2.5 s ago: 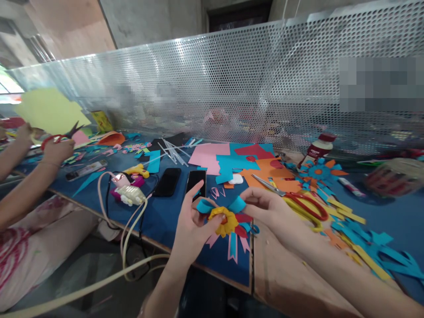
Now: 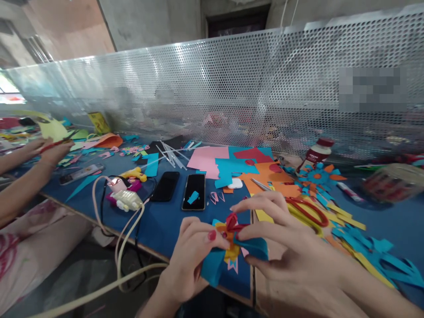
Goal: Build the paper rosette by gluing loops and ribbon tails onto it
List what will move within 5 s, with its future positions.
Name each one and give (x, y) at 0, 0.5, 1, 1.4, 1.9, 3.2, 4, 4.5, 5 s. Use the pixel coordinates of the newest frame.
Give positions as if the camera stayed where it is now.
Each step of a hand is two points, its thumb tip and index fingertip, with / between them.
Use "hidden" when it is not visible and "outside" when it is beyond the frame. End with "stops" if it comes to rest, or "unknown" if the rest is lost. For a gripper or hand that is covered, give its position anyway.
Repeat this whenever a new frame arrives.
yellow paper rosette with blue and red loops: (229, 243) (229, 244) (229, 245) (226, 230) (225, 223) (228, 222) (185, 199) (179, 197) (220, 215)
left hand: (216, 258)/(225, 241) (215, 261)/(225, 240) (213, 252)/(223, 238) (219, 224)/(201, 191) (225, 219)/(208, 190) (224, 216)/(207, 192) (182, 200)/(168, 189) (177, 199)/(172, 194) (216, 212)/(212, 197)
right hand: (248, 252)/(241, 241) (246, 252)/(235, 241) (244, 254)/(233, 243) (241, 241)/(231, 207) (232, 218)/(232, 190) (230, 219)/(229, 203) (222, 191)/(219, 186) (194, 196)/(191, 192) (231, 177)/(222, 173)

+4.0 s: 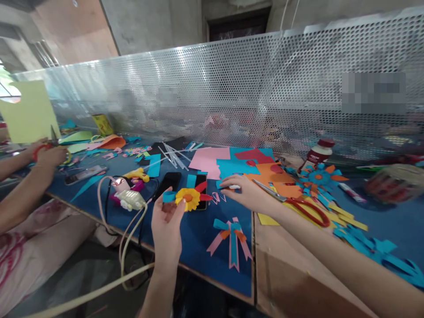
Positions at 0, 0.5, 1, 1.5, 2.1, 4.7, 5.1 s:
yellow paper rosette with blue and red loops: (187, 199) (182, 197) (221, 214) (228, 223) (230, 224) (218, 208) (205, 201)
blue paper loop: hidden hidden hidden (230, 202) (232, 203) (226, 193) (211, 182)
left hand: (184, 200)/(171, 189) (179, 198)/(175, 194) (218, 211)/(213, 197) (225, 220)/(224, 209) (228, 222)/(228, 208) (215, 207)/(212, 201) (203, 200)/(199, 198)
right hand: (223, 191)/(220, 186) (196, 196)/(193, 192) (232, 177)/(224, 173) (237, 198)/(222, 201) (238, 199)/(225, 200) unknown

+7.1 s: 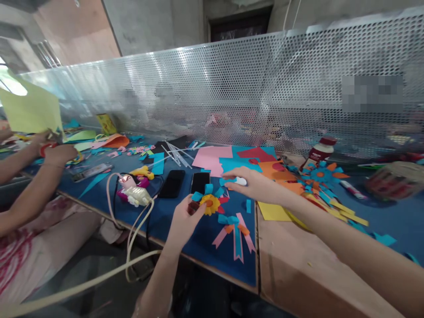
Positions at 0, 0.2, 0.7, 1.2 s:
yellow paper rosette with blue and red loops: (209, 204) (193, 202) (163, 217) (182, 222)
blue paper loop: (219, 192) (198, 186) (167, 200) (191, 208)
yellow hot glue gun: (142, 172) (142, 172) (139, 170) (147, 156)
left hand: (206, 204)/(204, 201) (190, 203)/(188, 198) (160, 220)/(157, 214) (179, 222)/(177, 224)
right hand: (227, 183)/(222, 178) (200, 170)/(199, 174) (144, 175)/(148, 170) (147, 157)/(148, 159)

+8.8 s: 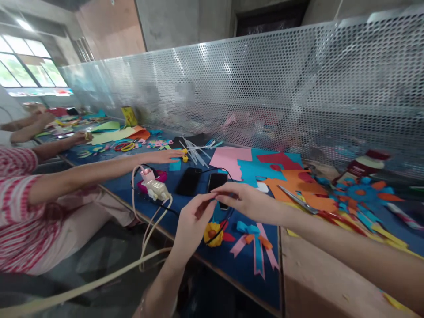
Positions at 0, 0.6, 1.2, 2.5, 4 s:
yellow paper rosette with blue and red loops: (213, 234) (213, 234) (213, 234) (233, 225) (262, 224)
blue paper loop: (217, 212) (228, 222) (243, 209) (253, 215) (257, 218)
left hand: (216, 202)/(219, 196) (228, 210)/(225, 197) (219, 271)/(217, 267) (220, 228)/(218, 215) (242, 211)/(252, 206)
right hand: (218, 196)/(211, 195) (231, 211)/(230, 210) (249, 200)/(248, 201) (260, 208)/(257, 203) (258, 211)/(253, 213)

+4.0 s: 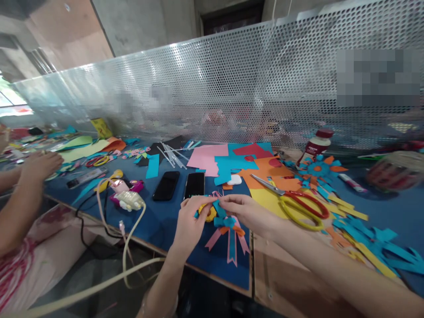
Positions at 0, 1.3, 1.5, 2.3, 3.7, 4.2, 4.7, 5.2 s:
yellow paper rosette with blue and red loops: (208, 213) (209, 215) (213, 209) (217, 214) (215, 214) (218, 215) (219, 210) (222, 213)
blue paper loop: (220, 208) (223, 192) (223, 190) (221, 199) (219, 202) (220, 200) (229, 196) (233, 198)
left hand: (208, 204)/(217, 199) (204, 209)/(204, 207) (207, 205)/(210, 204) (211, 215)/(208, 190) (208, 214)/(199, 186) (211, 213)/(200, 184) (215, 206)/(201, 181) (218, 207)/(200, 180)
right hand: (220, 202)/(218, 205) (227, 191)/(228, 194) (231, 187)/(231, 188) (226, 200)/(225, 201) (225, 206)/(223, 211) (224, 203)/(224, 206) (231, 187)/(224, 186) (222, 206)/(222, 201)

